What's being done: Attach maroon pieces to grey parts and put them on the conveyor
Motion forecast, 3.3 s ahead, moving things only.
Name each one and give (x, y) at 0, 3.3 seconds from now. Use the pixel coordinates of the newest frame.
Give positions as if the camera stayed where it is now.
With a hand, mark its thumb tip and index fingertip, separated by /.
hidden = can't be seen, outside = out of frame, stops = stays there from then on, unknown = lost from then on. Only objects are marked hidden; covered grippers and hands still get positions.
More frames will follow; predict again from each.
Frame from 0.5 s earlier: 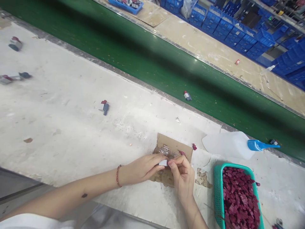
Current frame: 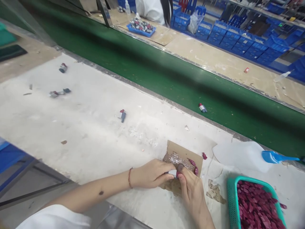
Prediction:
grey plastic part: (173, 172) (294, 149)
maroon piece: (179, 173) outside
right hand: (181, 173)/(176, 182) (207, 179)/(194, 171)

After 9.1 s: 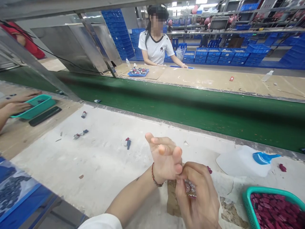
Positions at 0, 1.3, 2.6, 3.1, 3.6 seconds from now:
right hand: (183, 176)/(174, 171) (183, 175)/(177, 178) (176, 183)/(167, 174) (180, 179)/(172, 184) (179, 172)/(176, 176)

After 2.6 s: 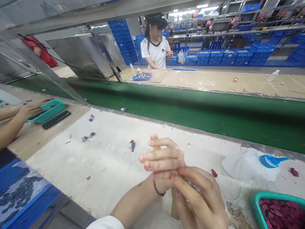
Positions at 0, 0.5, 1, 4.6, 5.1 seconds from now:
right hand: (180, 186)/(170, 176) (184, 182)/(175, 186) (183, 175)/(179, 179) outside outside

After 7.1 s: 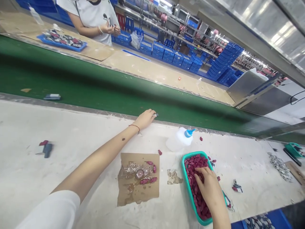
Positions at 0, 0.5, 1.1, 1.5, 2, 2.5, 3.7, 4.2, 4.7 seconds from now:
grey plastic part: (155, 115) (128, 144) (99, 157) (97, 158) (108, 160) (115, 165) (108, 113) (110, 108) (110, 108)
maroon piece: hidden (192, 168) (135, 164) (128, 167) (130, 165) (132, 163) (112, 112) (113, 111) (115, 109)
grey plastic part: (52, 97) (52, 97) (52, 97) (52, 97) (52, 97) (52, 97) (52, 97) (52, 97) (139, 112)
left hand: (155, 116)/(157, 115) (137, 146)/(137, 143) (126, 162)/(129, 154) (123, 159)/(130, 163) (127, 166)/(132, 165) (130, 170)/(133, 173) (113, 115)/(112, 113) (129, 111)/(131, 107) (142, 114)/(143, 112)
right hand: (195, 172)/(192, 171) (191, 169)/(192, 170) (143, 163)/(145, 166) (136, 167)/(138, 174) (138, 166)/(138, 173) (141, 161)/(141, 165) (175, 168)/(170, 167) (191, 166)/(192, 170) (186, 164)/(182, 161)

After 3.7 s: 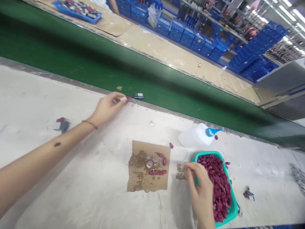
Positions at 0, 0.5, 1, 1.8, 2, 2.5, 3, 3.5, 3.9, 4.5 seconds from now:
grey plastic part: (123, 99) (127, 93) stops
grey plastic part: (139, 96) (139, 96) (155, 101) (133, 141) (132, 141) (130, 143) (141, 149) (147, 158) (148, 162) (149, 163)
maroon piece: hidden hidden (201, 166) (155, 159) (155, 160) (158, 161) (157, 161) (167, 158) (163, 160) (157, 162)
left hand: (127, 101)/(126, 98) (144, 99)/(146, 94) (157, 103)/(158, 101) (138, 144)/(137, 139) (134, 144)/(132, 141) (131, 143)/(136, 145) (138, 151)/(140, 152) (142, 160)/(147, 158) (143, 163)/(148, 163) (143, 166)/(148, 165)
right hand: (188, 169)/(183, 166) (204, 168)/(204, 171) (203, 168)/(197, 162) (149, 158)/(150, 164) (147, 158)/(149, 165) (148, 158)/(149, 165) (148, 159)/(148, 166) (156, 152)/(160, 161) (152, 154)/(155, 162) (146, 157)/(148, 165)

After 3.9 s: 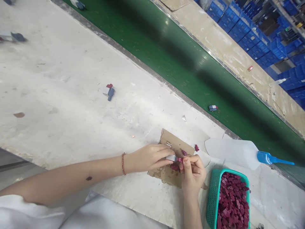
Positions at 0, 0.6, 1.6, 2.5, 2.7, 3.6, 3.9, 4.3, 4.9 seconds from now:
white squeeze bottle with blue nozzle: (235, 153) (235, 153) (237, 151) (189, 191) (188, 191) (229, 187) (230, 159) (226, 153) (226, 153)
grey plastic part: (171, 158) (170, 159) (182, 89) (205, 104) stops
maroon piece: (180, 160) (175, 159) (187, 88) (201, 101) stops
grey plastic part: (78, 4) (78, 4) (78, 4) (78, 4) (78, 4) (78, 4) (121, 36) (161, 65) (176, 90)
left hand: (173, 161)/(173, 160) (171, 163)/(173, 162) (180, 93)/(184, 86) (175, 93)/(178, 90) (175, 93)/(178, 90) (174, 92)/(177, 87) (156, 69)/(156, 55) (157, 69)/(159, 66) (165, 89)/(166, 88)
right hand: (185, 157)/(183, 164) (179, 157)/(176, 165) (227, 143)/(247, 150) (191, 200)/(192, 186) (192, 199)/(191, 186) (220, 179)/(238, 183) (224, 157)/(242, 159) (233, 188)/(230, 183) (223, 186)/(216, 181)

